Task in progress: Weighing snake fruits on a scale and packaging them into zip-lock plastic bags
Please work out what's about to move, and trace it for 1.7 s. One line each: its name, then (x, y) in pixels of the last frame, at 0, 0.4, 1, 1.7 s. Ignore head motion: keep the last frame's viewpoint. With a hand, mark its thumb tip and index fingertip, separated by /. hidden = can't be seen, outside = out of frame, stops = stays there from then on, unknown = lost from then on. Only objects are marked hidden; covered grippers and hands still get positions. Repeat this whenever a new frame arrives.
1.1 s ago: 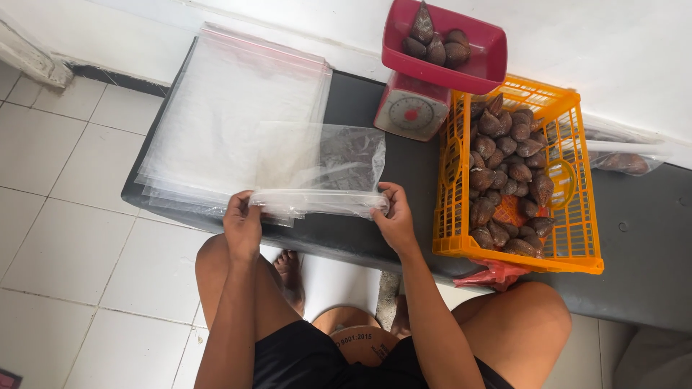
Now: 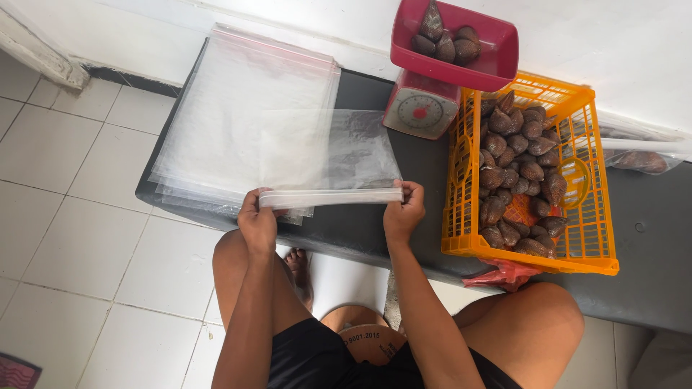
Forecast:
left hand: (266, 199)/(269, 190) (258, 204)/(260, 185) (260, 208)/(254, 201) (271, 206)/(270, 195)
right hand: (399, 181)/(401, 186) (387, 205)/(392, 183) (394, 199)/(397, 185) (398, 192)/(400, 180)

